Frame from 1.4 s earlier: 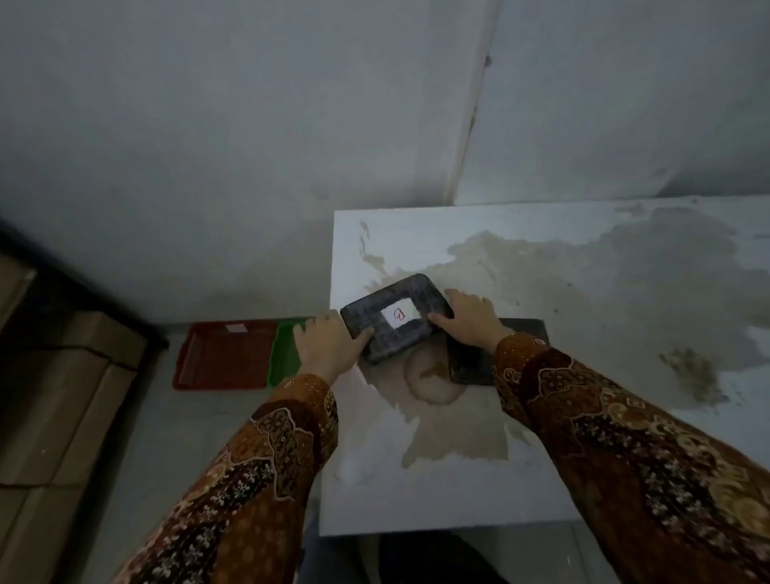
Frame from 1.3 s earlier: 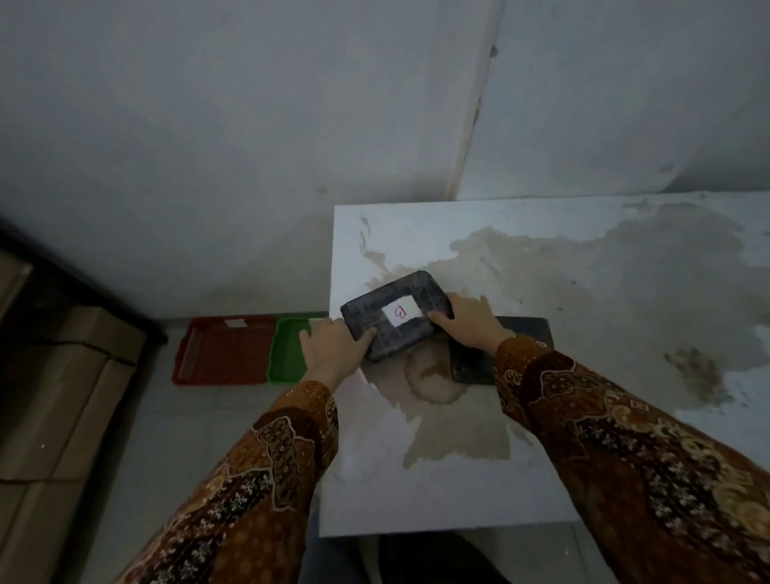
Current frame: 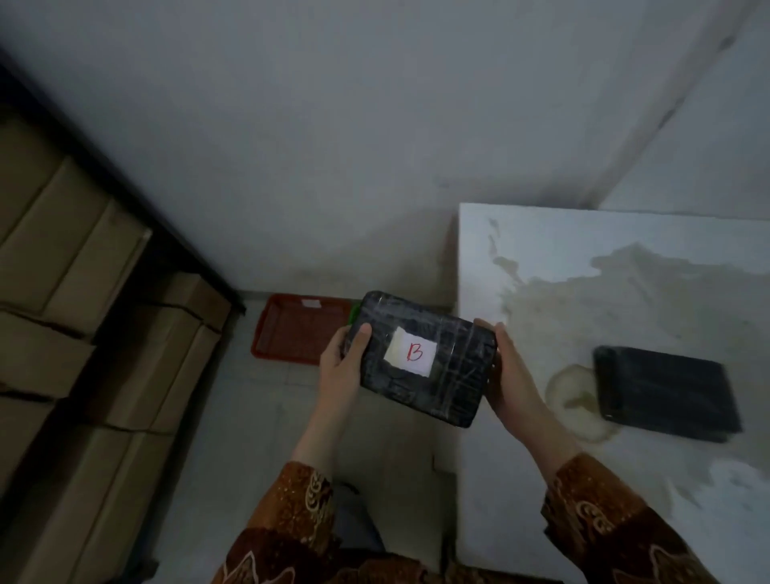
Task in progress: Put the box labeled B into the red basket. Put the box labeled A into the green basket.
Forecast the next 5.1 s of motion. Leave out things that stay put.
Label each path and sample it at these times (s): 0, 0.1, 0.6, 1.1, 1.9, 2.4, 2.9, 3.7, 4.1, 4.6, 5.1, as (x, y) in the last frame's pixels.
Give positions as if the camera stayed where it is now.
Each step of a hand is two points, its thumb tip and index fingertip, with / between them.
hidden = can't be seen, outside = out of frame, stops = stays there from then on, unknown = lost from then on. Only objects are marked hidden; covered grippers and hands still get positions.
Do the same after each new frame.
black wrapped box labeled B: (420, 358) (372, 348) (298, 338) (295, 331) stops
black wrapped box labeled A: (665, 391) (665, 391) (665, 391) (665, 391) (665, 391) (665, 391) (665, 391) (705, 371) (701, 358) (661, 408) (528, 327)
left hand: (369, 326)/(373, 324) (323, 328)/(324, 326) (260, 333)/(260, 332) (281, 333)/(273, 325) (290, 340)/(289, 330) (272, 312)/(272, 305) (443, 331)/(449, 308) (646, 342)/(647, 341) (673, 324)/(673, 320) (741, 371)/(710, 317) (490, 357)/(474, 324)
right hand: (488, 325)/(461, 326) (428, 322)/(410, 326) (314, 342)/(335, 338) (311, 336)/(321, 329) (314, 343)/(320, 334) (337, 323)/(343, 307) (534, 379)/(555, 354) (744, 418)/outside outside (706, 392)/(697, 348) (569, 336)/(594, 319)

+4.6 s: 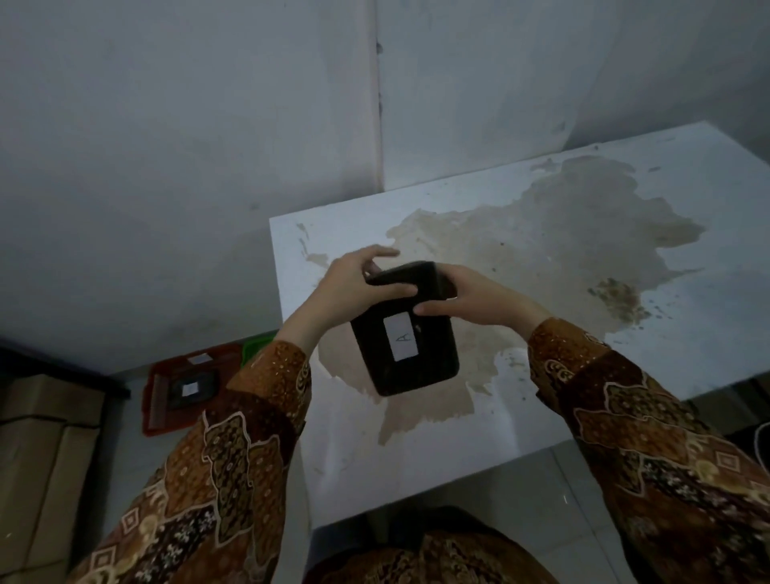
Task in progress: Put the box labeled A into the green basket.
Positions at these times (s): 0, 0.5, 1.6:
black wrapped box labeled A: (404, 330) (287, 305) (263, 371)
left hand: (414, 281)/(402, 249) (255, 340)/(243, 318) (245, 389)/(245, 381)
right hand: (408, 305)/(401, 275) (313, 299)/(331, 279) (281, 378)/(286, 364)

